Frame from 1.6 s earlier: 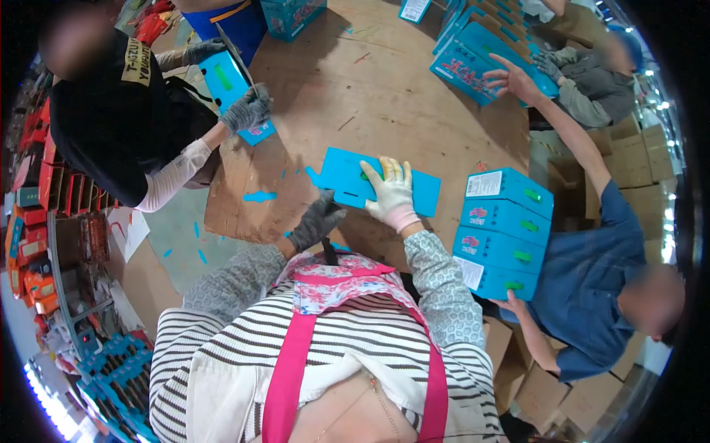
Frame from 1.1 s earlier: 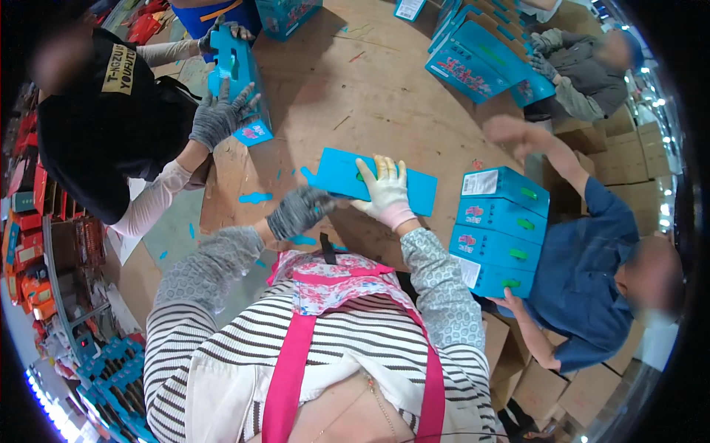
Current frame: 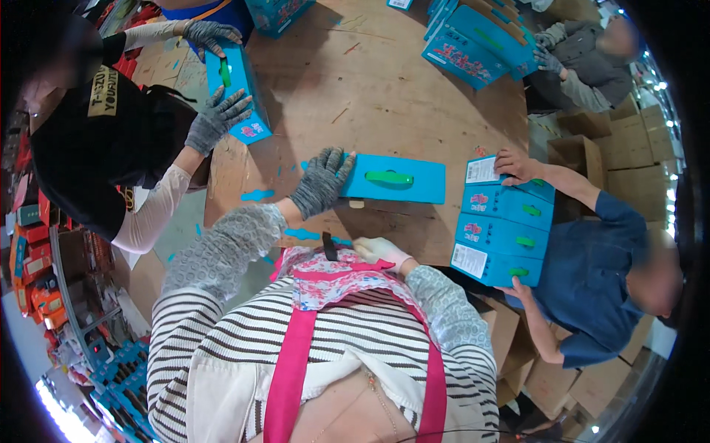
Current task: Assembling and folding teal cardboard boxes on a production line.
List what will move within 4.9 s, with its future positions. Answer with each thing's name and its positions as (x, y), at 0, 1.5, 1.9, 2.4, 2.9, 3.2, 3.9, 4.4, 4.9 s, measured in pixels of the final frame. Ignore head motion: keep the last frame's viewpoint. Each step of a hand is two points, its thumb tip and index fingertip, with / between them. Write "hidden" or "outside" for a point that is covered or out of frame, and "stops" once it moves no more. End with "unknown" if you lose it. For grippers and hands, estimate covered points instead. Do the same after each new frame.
teal box with green handle: (383, 179) (408, 139) (485, 127) (514, 146) (514, 146) (514, 146) hidden hidden hidden
teal box with green handle: (468, 50) (468, 50) (468, 50) (466, 59) (380, 193) (365, 238) (376, 231) (380, 241) (375, 242)
left hand: (344, 198)/(353, 154) (397, 170)/(395, 134) (471, 105)/(484, 87) (453, 54)/(451, 55) (351, 192)/(367, 181) (341, 245)/(356, 229) (364, 245)/(376, 229) (384, 250)/(389, 236) (326, 260)/(329, 233)
right hand: (358, 250)/(358, 249) (415, 164)/(418, 130) (488, 135)/(499, 100) (474, 151)/(484, 123) (440, 196)/(428, 185) (397, 265)/(400, 261) (401, 261)/(409, 257) (389, 269)/(403, 258) (443, 269)/(434, 261)

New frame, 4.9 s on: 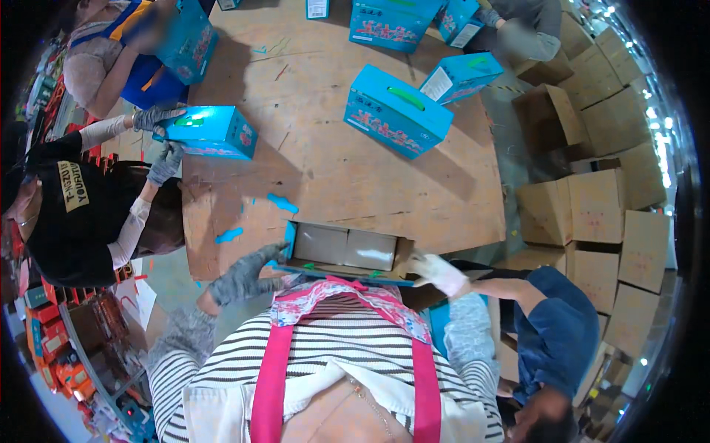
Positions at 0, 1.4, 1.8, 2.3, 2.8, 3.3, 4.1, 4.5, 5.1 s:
teal box with green handle: (344, 253) (345, 243) (317, 203) (314, 205) (313, 204) (315, 204) (315, 204) (317, 198) (350, 196)
left hand: (285, 283)/(285, 257) (296, 225)/(289, 210) (267, 175)/(281, 166) (325, 229)/(320, 183) (322, 230)/(331, 184) (331, 220)/(342, 187) (329, 218)/(341, 187) (336, 212)/(348, 182) (308, 240)/(304, 219)
right hand: (409, 264)/(402, 258) (391, 239)/(396, 232) (361, 196)/(372, 185) (372, 208)/(376, 185) (357, 228)/(349, 205) (350, 251)/(339, 233) (345, 220)/(336, 228) (356, 209)/(341, 215) (338, 213)/(324, 177)

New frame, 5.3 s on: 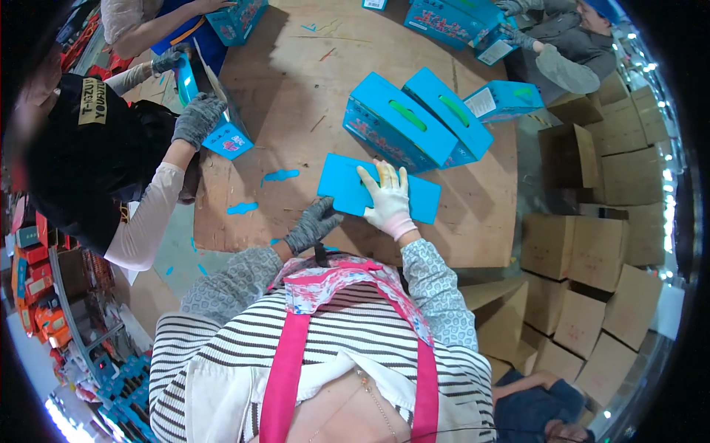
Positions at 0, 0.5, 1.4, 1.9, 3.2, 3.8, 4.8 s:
teal box with green handle: (378, 190) (375, 192) (377, 195) (390, 191) (392, 190) (415, 182) (471, 100)
left hand: (338, 222)/(336, 202) (324, 229)/(337, 214) (333, 204)/(352, 161) (349, 213)/(356, 168) (349, 212)/(357, 171) (362, 197)/(378, 164) outside
right hand: (362, 206)/(361, 167) (350, 213)/(356, 167) (347, 226)/(348, 191) (365, 215)/(357, 223) (358, 210)/(354, 226) (387, 203)/(395, 156) (443, 130)/(469, 120)

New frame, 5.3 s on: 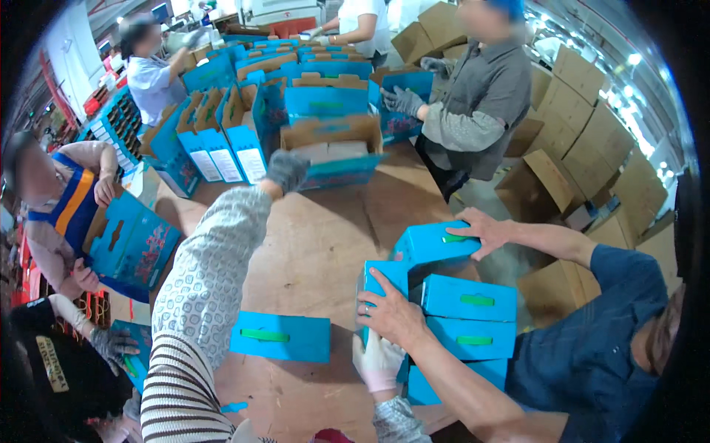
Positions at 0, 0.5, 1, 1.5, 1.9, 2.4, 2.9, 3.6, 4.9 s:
teal box with green handle: (331, 153) (226, 282) (245, 406) (267, 403) (305, 414) (309, 424) (301, 435) (292, 440) (288, 439)
teal box with green handle: (281, 337) (281, 337) (281, 337) (296, 354) (316, 379) (304, 416) stops
left hand: (300, 166)/(298, 168) (212, 339)/(206, 333) outside outside outside outside outside outside outside
right hand: (356, 338)/(372, 319) (296, 420)/(303, 405) (304, 423)/(305, 398) (260, 367)/(286, 332) (313, 389)/(322, 355) outside outside outside outside

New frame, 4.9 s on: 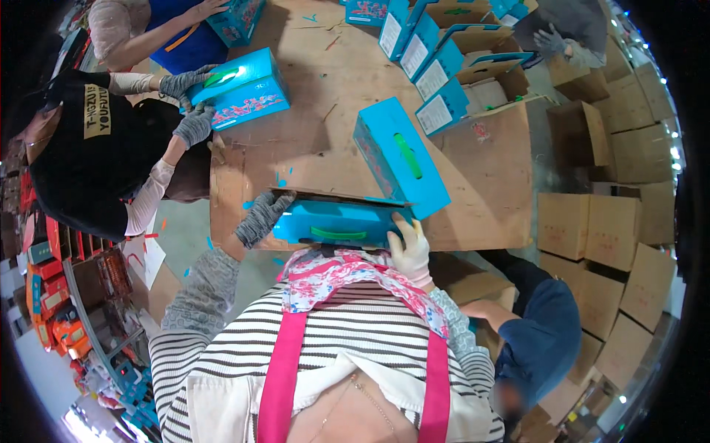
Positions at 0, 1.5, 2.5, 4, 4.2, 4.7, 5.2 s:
teal box with green handle: (338, 219) (322, 197) (313, 206) (330, 204) (349, 212) (349, 207) (328, 209)
left hand: (291, 196)/(291, 196) (261, 157)/(284, 159) (328, 221)/(337, 185) (358, 214)/(368, 184) (360, 268)/(375, 250) (321, 245)/(319, 223) (296, 216)/(294, 179)
right hand: (393, 234)/(400, 214) (372, 187)/(380, 179) (359, 231)/(346, 209) (384, 205)/(367, 211) (364, 216)/(357, 175) (328, 234)/(322, 187) (317, 227)/(306, 188)

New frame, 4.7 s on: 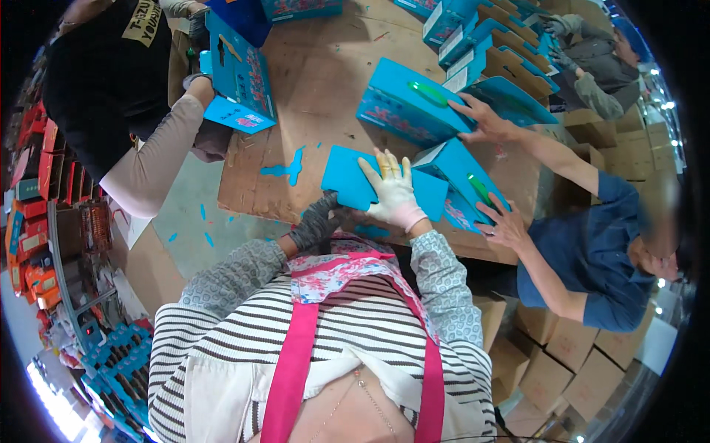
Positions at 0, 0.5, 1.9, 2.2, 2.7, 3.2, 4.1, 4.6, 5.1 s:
teal box with green handle: (383, 185) (358, 183) (374, 180) (376, 181) (379, 181) (382, 184) (415, 202) (503, 238) (512, 249)
teal box with green handle: (505, 97) (505, 97) (505, 97) (505, 97) (505, 97) (505, 97) (505, 97) (505, 97) (474, 121)
left hand: (344, 219)/(347, 197) (327, 184)/(338, 145) (337, 191)/(346, 149) (338, 191)/(347, 151) (336, 191)/(344, 151) (338, 191)/(348, 151) (355, 208)/(373, 169) (503, 195)/(531, 183) (430, 115)/(428, 116)
right hand: (358, 206)/(363, 158) (346, 199)/(345, 157) (346, 190)/(333, 203) (344, 195)/(332, 206) (339, 212)/(330, 204) (347, 192)/(337, 206) (381, 241)/(370, 240) (484, 251)/(484, 247) (441, 220)/(438, 212)

